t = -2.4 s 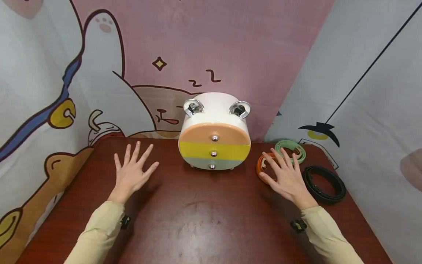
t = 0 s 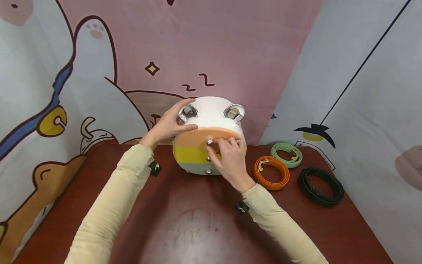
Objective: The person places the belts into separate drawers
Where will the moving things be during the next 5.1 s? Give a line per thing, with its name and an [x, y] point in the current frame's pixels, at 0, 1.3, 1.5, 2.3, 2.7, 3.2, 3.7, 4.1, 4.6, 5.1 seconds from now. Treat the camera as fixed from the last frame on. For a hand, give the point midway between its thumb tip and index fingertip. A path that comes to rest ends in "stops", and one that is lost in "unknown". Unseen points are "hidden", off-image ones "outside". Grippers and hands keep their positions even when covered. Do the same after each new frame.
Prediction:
peach-orange drawer with silver knob: [208, 137] [209, 138] [209, 140] [210, 144] [210, 146] [210, 148] [209, 152] [210, 154] [210, 159] [210, 161]
right hand: [215, 147] [214, 147] [214, 149] [215, 157] [215, 160] [215, 164] [215, 169] [215, 173] [215, 181] [213, 186]

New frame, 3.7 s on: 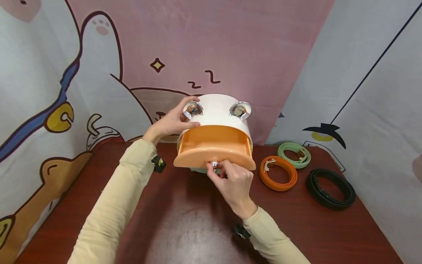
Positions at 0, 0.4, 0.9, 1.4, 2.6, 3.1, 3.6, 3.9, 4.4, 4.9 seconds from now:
peach-orange drawer with silver knob: [214, 150] [215, 153] [215, 158] stops
right hand: [219, 168] [220, 173] [219, 181] [218, 185] [216, 186] [228, 187] [247, 188] [253, 180] [257, 169] [260, 167]

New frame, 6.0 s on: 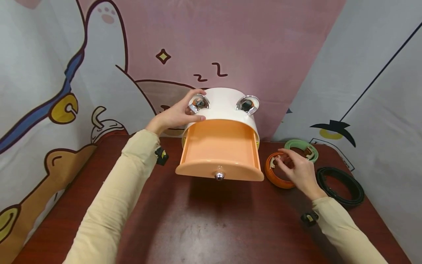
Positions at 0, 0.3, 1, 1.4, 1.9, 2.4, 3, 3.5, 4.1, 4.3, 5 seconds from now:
coiled orange belt: [282, 170] [282, 170] [282, 170] [282, 170] [282, 170] [283, 170] [279, 170] [279, 170] [280, 168] [282, 166] [287, 157]
right hand: [283, 156] [286, 157] [294, 156] [299, 157] [301, 160] [301, 164] [298, 167] [299, 164] [303, 163] [303, 161] [312, 151]

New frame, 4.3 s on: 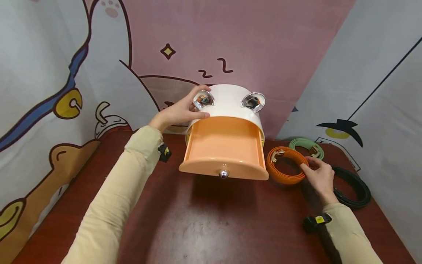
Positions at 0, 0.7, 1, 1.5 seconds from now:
coiled orange belt: [288, 165] [294, 156] [297, 153] [301, 148]
right hand: [309, 161] [318, 150] [321, 145] [327, 138]

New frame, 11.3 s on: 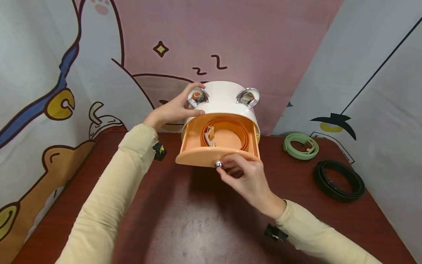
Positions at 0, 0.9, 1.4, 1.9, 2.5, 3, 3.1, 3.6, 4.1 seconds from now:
peach-orange drawer with silver knob: [218, 153] [221, 141] [221, 135] [221, 131] [220, 127] stops
right hand: [224, 168] [228, 153] [227, 147] [228, 142] [228, 136] [227, 132] stops

